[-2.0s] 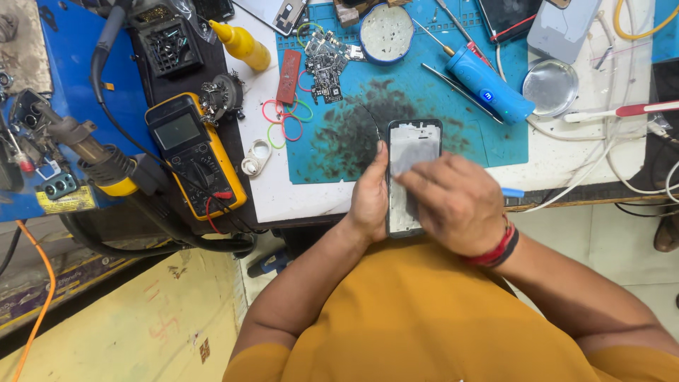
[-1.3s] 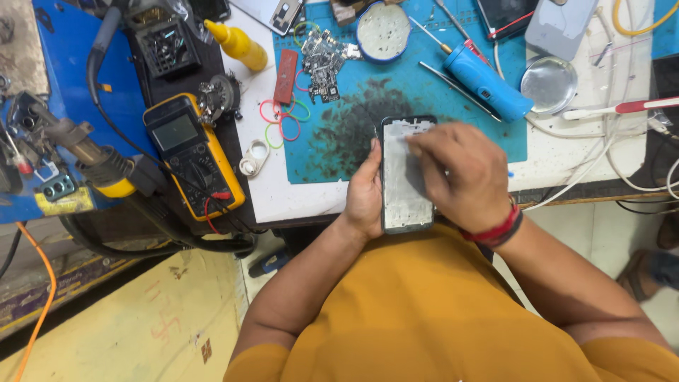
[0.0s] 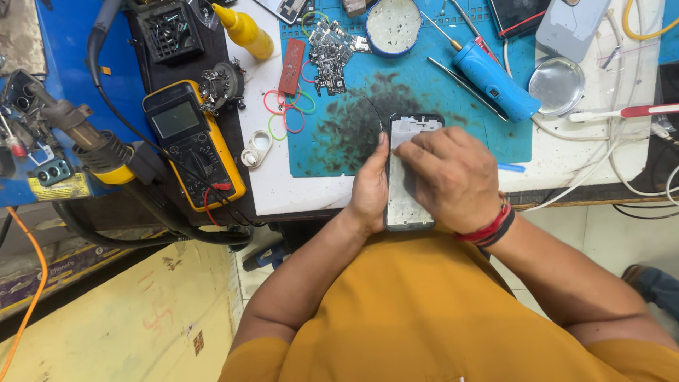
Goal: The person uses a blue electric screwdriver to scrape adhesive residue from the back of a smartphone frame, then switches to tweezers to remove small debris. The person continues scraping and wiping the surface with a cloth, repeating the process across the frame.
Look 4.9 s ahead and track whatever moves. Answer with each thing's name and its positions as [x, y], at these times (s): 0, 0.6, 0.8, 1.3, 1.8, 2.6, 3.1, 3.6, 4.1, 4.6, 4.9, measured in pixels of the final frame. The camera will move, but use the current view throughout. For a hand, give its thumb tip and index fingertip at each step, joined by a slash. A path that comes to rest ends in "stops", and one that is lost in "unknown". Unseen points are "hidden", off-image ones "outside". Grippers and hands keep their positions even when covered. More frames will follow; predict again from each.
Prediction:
flat blue pry tool: [507, 167] [495, 210] [491, 197] [501, 153] [501, 149] [490, 203] [508, 155] [498, 148] [501, 151] [503, 141] [504, 136]
right hand: [417, 163]/[399, 149] [417, 226]/[391, 209] [424, 230]/[400, 217] [406, 122]/[398, 113] [406, 124]/[394, 115] [408, 214]/[384, 195] [415, 139]/[406, 133] [402, 123]/[394, 118] [405, 124]/[395, 116] [406, 156]/[393, 142] [407, 151]/[395, 139]

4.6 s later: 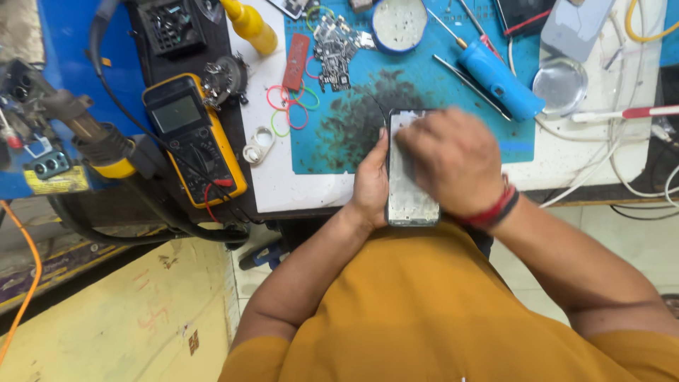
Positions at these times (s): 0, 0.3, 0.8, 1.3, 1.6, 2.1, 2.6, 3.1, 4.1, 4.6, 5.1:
smartphone frame with silver plate: [414, 168] [412, 161] [413, 161] [417, 161] [417, 165] [419, 163] [413, 155] [405, 143] [381, 100] [401, 131] [395, 132]
flat blue pry tool: [509, 137] [510, 132] [509, 146] [502, 212] [517, 168] [505, 200] [493, 202] [487, 193] [585, 160] [615, 62] [615, 62]
left hand: [385, 130]/[423, 125] [384, 129]/[421, 126] [385, 127]/[427, 128] [381, 123]/[437, 122] [385, 129]/[426, 126] [383, 127]/[439, 129] [378, 123]/[430, 120] [369, 113]/[424, 108] [384, 117]/[364, 62] [416, 179]/[410, 168] [427, 195]/[409, 151]
right hand: [412, 151]/[400, 137] [412, 146]/[401, 133] [413, 153]/[402, 141] [424, 236]/[395, 214] [421, 147]/[411, 138] [417, 206]/[398, 191] [416, 212]/[396, 196] [412, 206]/[392, 189] [479, 145]/[488, 142] unknown

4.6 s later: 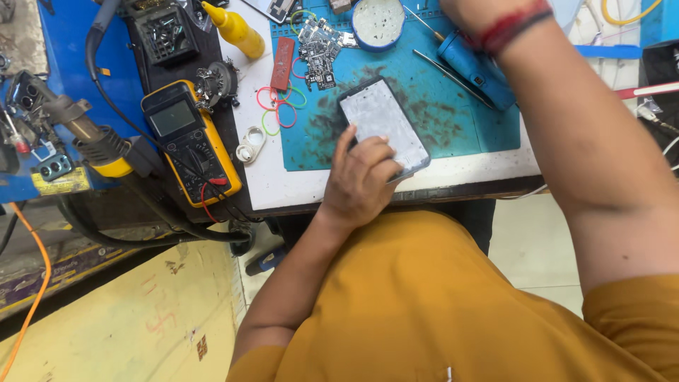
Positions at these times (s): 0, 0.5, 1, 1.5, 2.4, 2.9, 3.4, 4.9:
small gray metal scraper: hidden hidden [444, 135] [388, 104] [416, 130] [408, 124] [420, 138] [484, 150]
left hand: [401, 173]/[394, 163] [410, 187]/[390, 145] [405, 180]/[385, 134] [405, 180]/[344, 86] [407, 181]/[343, 87] [407, 179]/[344, 88] [411, 179]/[344, 88] [420, 163]/[451, 88]

